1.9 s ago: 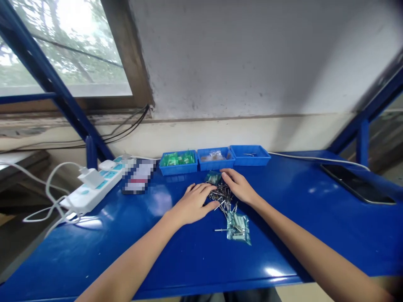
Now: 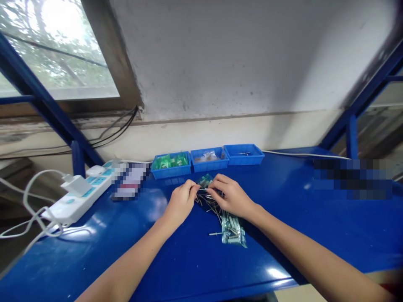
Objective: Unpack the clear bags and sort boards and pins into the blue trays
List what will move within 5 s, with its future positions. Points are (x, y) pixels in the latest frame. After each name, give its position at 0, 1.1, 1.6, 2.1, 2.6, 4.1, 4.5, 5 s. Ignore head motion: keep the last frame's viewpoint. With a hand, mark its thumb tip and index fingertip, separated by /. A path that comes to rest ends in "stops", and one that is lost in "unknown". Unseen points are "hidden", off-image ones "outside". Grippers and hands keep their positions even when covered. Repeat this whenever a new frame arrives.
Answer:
metal pin: hidden hidden hidden hidden (195, 190) (200, 191) (204, 187) (250, 141)
left hand: (196, 185)/(197, 193) (196, 187)/(196, 193) (197, 185)/(196, 195) (196, 185)/(198, 190) (190, 190)/(191, 192) (199, 194)/(201, 189) (198, 188)/(200, 191) (193, 193)/(198, 190)
right hand: (209, 191)/(209, 193) (208, 190)/(206, 191) (208, 190)/(207, 191) (208, 189)/(207, 187) (234, 166)/(236, 168) (204, 199)/(203, 198) (208, 189)/(208, 191) (254, 148)/(252, 148)

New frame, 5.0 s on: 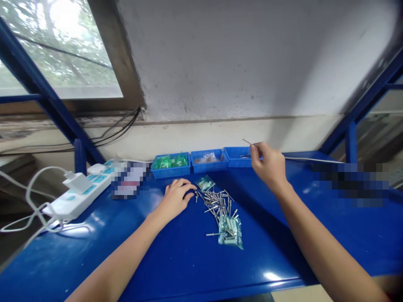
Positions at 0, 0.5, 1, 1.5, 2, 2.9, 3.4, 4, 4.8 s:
metal pin: hidden (200, 191) (203, 190) (248, 157) hidden hidden hidden hidden hidden
metal pin: hidden hidden hidden hidden hidden (200, 198) (204, 190) (261, 146) hidden
left hand: (192, 193)/(197, 191) (194, 187)/(195, 192) (200, 188)/(196, 199) (188, 193)/(189, 194) (197, 187)/(197, 198) (195, 195)/(194, 198) (198, 188)/(199, 190) (199, 197)/(205, 195) (194, 191)/(200, 195)
right hand: (253, 150)/(251, 151) (206, 191)/(204, 188) (208, 191)/(210, 193) (246, 160)/(249, 154) (208, 195)/(208, 195) (223, 176)/(222, 170) (210, 189)/(208, 191) (262, 151)/(257, 153) (208, 193)/(205, 192)

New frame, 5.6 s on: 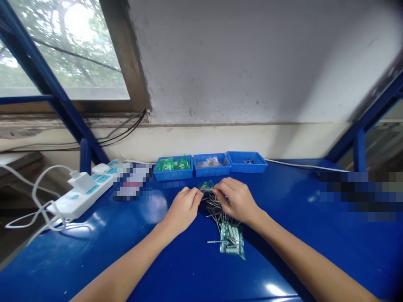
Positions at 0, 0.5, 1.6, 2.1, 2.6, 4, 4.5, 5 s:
metal pin: hidden hidden hidden hidden hidden (207, 196) (244, 168) hidden
left hand: (200, 193)/(200, 202) (200, 198)/(200, 203) (204, 195)/(205, 198) (205, 204)/(206, 207) (204, 197)/(205, 198) (203, 198)/(203, 199) (208, 201)/(210, 198) (199, 199)/(200, 203)
right hand: (218, 192)/(217, 194) (238, 177)/(239, 173) (216, 195)/(214, 195) (233, 178)/(234, 174) (213, 197)/(213, 200) (213, 197)/(215, 200) (249, 170)/(245, 170) (212, 204)/(209, 198)

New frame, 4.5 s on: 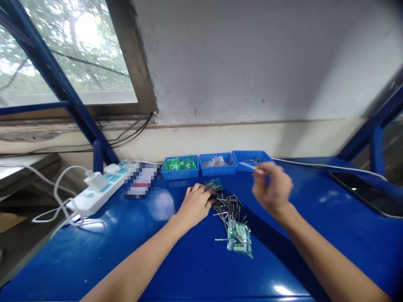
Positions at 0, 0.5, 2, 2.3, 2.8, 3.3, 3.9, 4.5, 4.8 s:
small green plastic bag of parts: (214, 185) (214, 185) (208, 195) (208, 194) (205, 188) (217, 183) (161, 152) (177, 163) hidden
left hand: (213, 199)/(215, 196) (205, 197)/(206, 200) (208, 198)/(208, 191) (202, 190)/(203, 187) (202, 191)/(205, 191) (212, 191)/(213, 190) (162, 148)/(158, 147) (173, 164)/(170, 167) (199, 177)/(204, 170)
right hand: (254, 169)/(250, 169) (217, 202)/(214, 196) (249, 172)/(259, 157) (217, 192)/(215, 178) (215, 195)/(212, 189) (227, 187)/(220, 182) (223, 193)/(217, 188) (223, 193)/(218, 188) (227, 188)/(224, 186)

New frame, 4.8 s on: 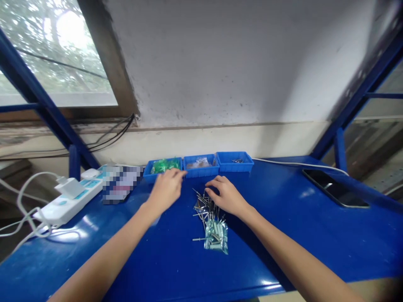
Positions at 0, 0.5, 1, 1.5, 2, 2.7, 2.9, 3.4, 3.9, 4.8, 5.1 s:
metal pin: hidden (196, 192) (197, 194) (201, 181) hidden hidden hidden hidden hidden hidden hidden
metal pin: hidden hidden hidden hidden hidden hidden hidden hidden (198, 193) (199, 197) (205, 187)
left hand: (180, 179)/(187, 172) (194, 193)/(195, 193) (195, 191)/(192, 191) (197, 197)/(201, 192) (192, 197)/(193, 201) (194, 193)/(195, 194) (193, 191)/(195, 198) (195, 197)/(195, 201) (194, 194)/(196, 196) (191, 192)/(193, 199) (198, 197)/(201, 195)
right hand: (208, 189)/(205, 187) (201, 196)/(197, 193) (202, 194)/(200, 197) (210, 185)/(207, 185) (208, 185)/(206, 181) (202, 190)/(201, 192) (201, 193)/(201, 194) (218, 183)/(218, 176) (202, 195)/(203, 201) (203, 200)/(203, 198) (213, 187)/(213, 189)

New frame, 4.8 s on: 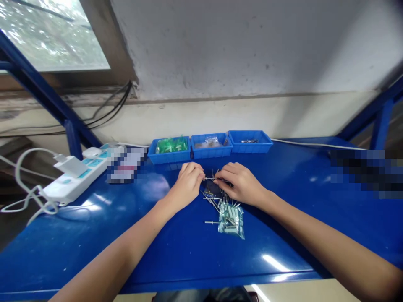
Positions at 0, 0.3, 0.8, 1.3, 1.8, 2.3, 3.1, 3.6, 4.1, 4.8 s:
larger green plastic bag of parts: (231, 220) (231, 220) (216, 188) (222, 164) (153, 136) (163, 145) hidden hidden hidden hidden
clear bag with dark board: (212, 190) (212, 190) (212, 190) (212, 190) (212, 190) (212, 190) (203, 184) (204, 181) (201, 182) (223, 127)
metal pin: (210, 179) (218, 167) hidden hidden hidden hidden hidden hidden hidden hidden
left hand: (201, 173)/(204, 180) (210, 178)/(212, 177) (216, 190)/(215, 187) (211, 175)/(217, 174) (155, 136)/(151, 131) (156, 147)/(155, 144) (201, 187)/(201, 182) (195, 182)/(200, 187) (200, 175)/(202, 182) (183, 196)/(186, 192)
right hand: (215, 181)/(214, 179) (228, 168)/(226, 170) (228, 161)/(228, 158) (226, 167)/(226, 157) (217, 180)/(213, 176) (217, 180)/(213, 177) (211, 185)/(210, 181) (209, 179)/(208, 190) (214, 189)/(204, 190) (234, 139)/(228, 131)

